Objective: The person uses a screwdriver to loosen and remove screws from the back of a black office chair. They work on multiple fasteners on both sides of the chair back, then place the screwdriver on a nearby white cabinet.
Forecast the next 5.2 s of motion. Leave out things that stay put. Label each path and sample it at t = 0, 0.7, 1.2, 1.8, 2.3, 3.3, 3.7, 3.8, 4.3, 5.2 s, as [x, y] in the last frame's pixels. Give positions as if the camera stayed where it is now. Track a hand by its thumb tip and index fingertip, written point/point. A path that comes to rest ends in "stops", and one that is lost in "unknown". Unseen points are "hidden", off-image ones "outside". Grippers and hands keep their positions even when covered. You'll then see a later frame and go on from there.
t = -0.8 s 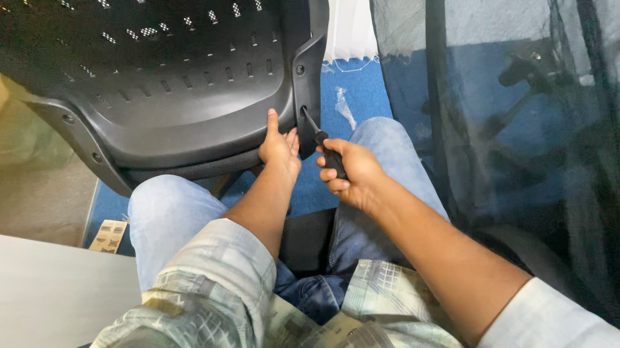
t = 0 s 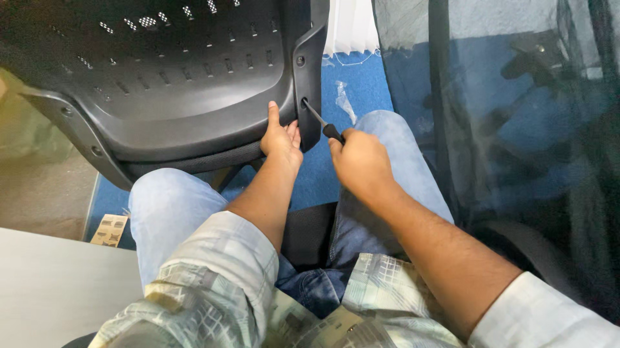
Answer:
black-handled screwdriver: [330, 131] [333, 129] [338, 105] [334, 92] [332, 94] [321, 95] [325, 99] [326, 98] [323, 99] [317, 103]
left hand: [271, 103]/[285, 123] [271, 104]/[282, 121] [271, 103]/[284, 122] [274, 104]/[285, 113] [279, 104]/[288, 114] [278, 105]/[286, 112] [270, 99]/[287, 123] [290, 106]/[296, 134] [297, 35]/[304, 18] [279, 52]/[288, 22]
right hand: [333, 142]/[345, 148] [339, 124]/[330, 135] [342, 125]/[338, 125] [338, 113]/[343, 89] [335, 116]/[339, 94] [318, 98]/[321, 107] [322, 111]/[333, 128] [325, 109]/[335, 127] [322, 116]/[329, 125] [315, 115]/[319, 132]

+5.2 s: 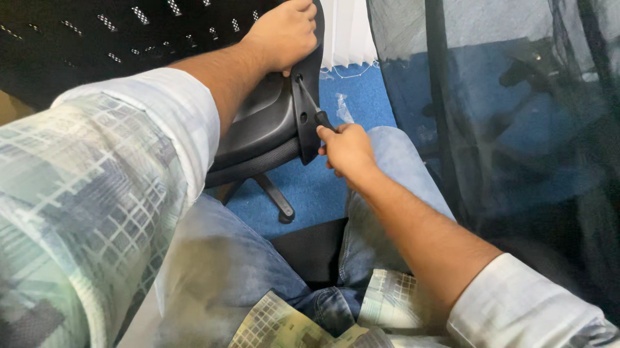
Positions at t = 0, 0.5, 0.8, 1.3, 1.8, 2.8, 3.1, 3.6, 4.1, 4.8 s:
black-handled screwdriver: [322, 118] [318, 122] [321, 119] [324, 120] [321, 113] [312, 136] [278, 178] [102, 220] outside outside
left hand: [283, 70]/[291, 42] [290, 59]/[294, 39] [284, 128]/[283, 87] [280, 132]/[282, 93] [287, 125]/[285, 98] [295, 129]/[288, 124] [260, 162]/[286, 170] [121, 229]/[141, 210] outside outside
right hand: [321, 130]/[324, 146] [319, 118]/[313, 131] [319, 129]/[324, 135] [325, 119]/[323, 132] [324, 112]/[319, 124] [324, 132]/[311, 146] [301, 213]/[282, 181] [163, 261]/[142, 210] outside outside

